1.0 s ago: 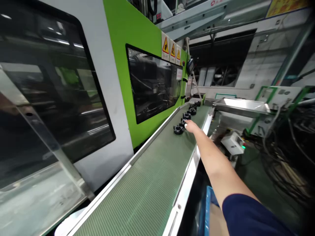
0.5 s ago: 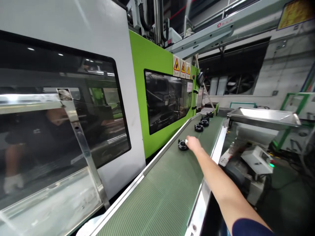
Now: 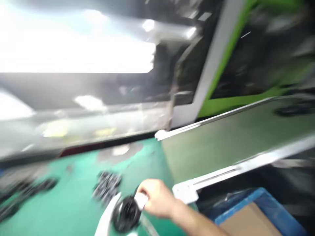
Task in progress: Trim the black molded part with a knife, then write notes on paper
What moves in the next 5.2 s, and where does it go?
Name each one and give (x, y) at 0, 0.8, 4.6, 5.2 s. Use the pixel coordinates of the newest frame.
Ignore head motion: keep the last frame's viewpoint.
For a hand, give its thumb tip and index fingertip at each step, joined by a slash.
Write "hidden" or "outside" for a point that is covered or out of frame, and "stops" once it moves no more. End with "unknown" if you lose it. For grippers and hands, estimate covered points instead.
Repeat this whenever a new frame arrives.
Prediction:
round black molded part: (127, 214) outside hidden outside
small metal trimming knife: hidden outside outside (152, 234)
left hand: (139, 202)/(129, 182) outside unknown
right hand: (141, 203)/(139, 202) outside outside outside

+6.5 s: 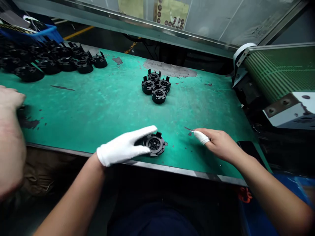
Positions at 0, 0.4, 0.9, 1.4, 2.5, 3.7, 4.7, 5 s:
round black molded part: (155, 144) (137, 144) (138, 144) (163, 154) (166, 152) (170, 151) stops
small metal trimming knife: (192, 130) (156, 150) (167, 134) (179, 151) (174, 155) (174, 152) (176, 148) (181, 148)
left hand: (151, 149)/(155, 127) (150, 155)/(138, 126) (147, 153)/(139, 130) (174, 166)/(166, 137) (179, 165)/(165, 136) (184, 168)/(167, 134) (182, 162)/(167, 135) (183, 163)/(167, 135)
right hand: (202, 136)/(194, 132) (171, 154)/(161, 146) (182, 141)/(174, 134) (189, 159)/(181, 154) (189, 163)/(181, 158) (186, 158)/(178, 153) (192, 154)/(183, 147) (190, 157)/(187, 158)

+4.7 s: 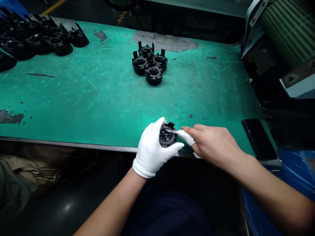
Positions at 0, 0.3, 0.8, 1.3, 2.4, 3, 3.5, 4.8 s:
small metal trimming knife: (174, 132) (180, 132) (174, 140) (176, 137) (188, 132) (177, 130) (181, 137) (185, 137)
left hand: (181, 145)/(163, 119) (182, 147)/(162, 119) (182, 146)/(164, 118) (182, 147)/(165, 119) (180, 147)/(170, 141) (179, 142)/(162, 117) (178, 141)/(165, 118) (183, 151)/(166, 124)
right hand: (191, 137)/(182, 130) (189, 140)/(186, 141) (186, 149)/(180, 151) (194, 145)/(187, 146) (196, 139)/(188, 137) (192, 132)/(181, 129) (197, 140)/(185, 138) (202, 147)/(189, 139)

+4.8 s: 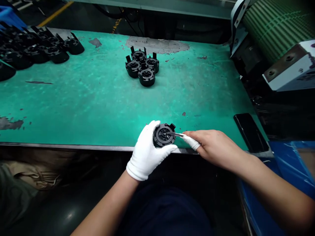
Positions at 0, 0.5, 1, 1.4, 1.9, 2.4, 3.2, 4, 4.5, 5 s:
round black molded part: (164, 135) (164, 135) (163, 135) (162, 136) (162, 136) (161, 137) (162, 136) (165, 135) (158, 133) (156, 131)
small metal trimming knife: (178, 134) (179, 141) (175, 137) (173, 121) (176, 139) (177, 139) (171, 133) (179, 139) (175, 138) (172, 134)
left hand: (176, 147)/(159, 122) (177, 147)/(160, 124) (176, 144)/(158, 128) (173, 162)/(153, 139) (173, 147)/(159, 124) (174, 147)/(159, 126) (172, 145)/(160, 127) (178, 142)/(162, 131) (164, 146)/(160, 118) (161, 143)/(162, 121)
right hand: (194, 143)/(182, 136) (196, 151)/(181, 144) (187, 150)/(175, 148) (183, 133)/(172, 125) (192, 148)/(180, 142) (188, 146)/(178, 141) (185, 138)/(178, 132) (192, 145)/(186, 139) (187, 140)/(179, 137) (187, 137)/(178, 133)

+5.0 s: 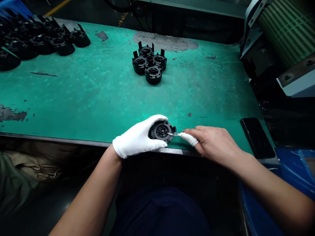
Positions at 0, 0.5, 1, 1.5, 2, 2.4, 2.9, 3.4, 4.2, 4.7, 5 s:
round black molded part: (162, 131) (165, 138) (166, 137) (166, 137) (166, 138) (144, 133) (153, 137) (156, 137) (159, 137) stops
small metal trimming knife: (176, 134) (181, 146) (179, 147) (177, 146) (179, 148) (187, 135) (168, 146) (171, 138) (173, 135) (172, 137) (171, 137)
left hand: (166, 144)/(168, 121) (179, 151)/(163, 125) (179, 150)/(163, 125) (179, 151)/(163, 124) (179, 151)/(163, 124) (141, 119)/(140, 106) (164, 148)/(146, 120) (168, 147)/(153, 125) (172, 144)/(153, 127) stops
right hand: (193, 139)/(183, 134) (196, 155)/(186, 149) (194, 156)/(181, 154) (192, 155)/(180, 153) (193, 156)/(181, 154) (199, 145)/(188, 139) (183, 151)/(173, 144) (187, 145)/(177, 138) (187, 143)/(179, 135) (185, 144)/(178, 136) (184, 143)/(177, 136)

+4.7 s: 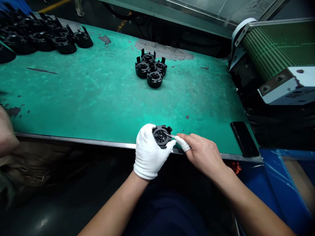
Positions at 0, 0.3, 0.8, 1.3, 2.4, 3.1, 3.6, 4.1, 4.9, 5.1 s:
round black molded part: (162, 136) (162, 136) (162, 137) (161, 136) (162, 135) (158, 134) (159, 138) (138, 137) (139, 134) (139, 134)
small metal trimming knife: (172, 136) (171, 136) (181, 135) (175, 144) (173, 141) (143, 171) (200, 156) (189, 140) (163, 126) (158, 136)
left hand: (173, 140)/(155, 126) (172, 140)/(155, 126) (172, 145)/(157, 126) (173, 148)/(157, 120) (174, 150)/(166, 123) (170, 145)/(150, 123) (169, 144)/(149, 127) (133, 132)/(134, 117) (149, 139)/(136, 119) (150, 139)/(135, 120)
right hand: (184, 142)/(178, 136) (183, 142)/(177, 136) (188, 144)/(182, 141) (190, 152)/(176, 143) (189, 146)/(175, 146) (154, 184)/(148, 194) (194, 159)/(183, 174) (191, 150)/(184, 146) (174, 132)/(166, 125) (172, 138)/(161, 134)

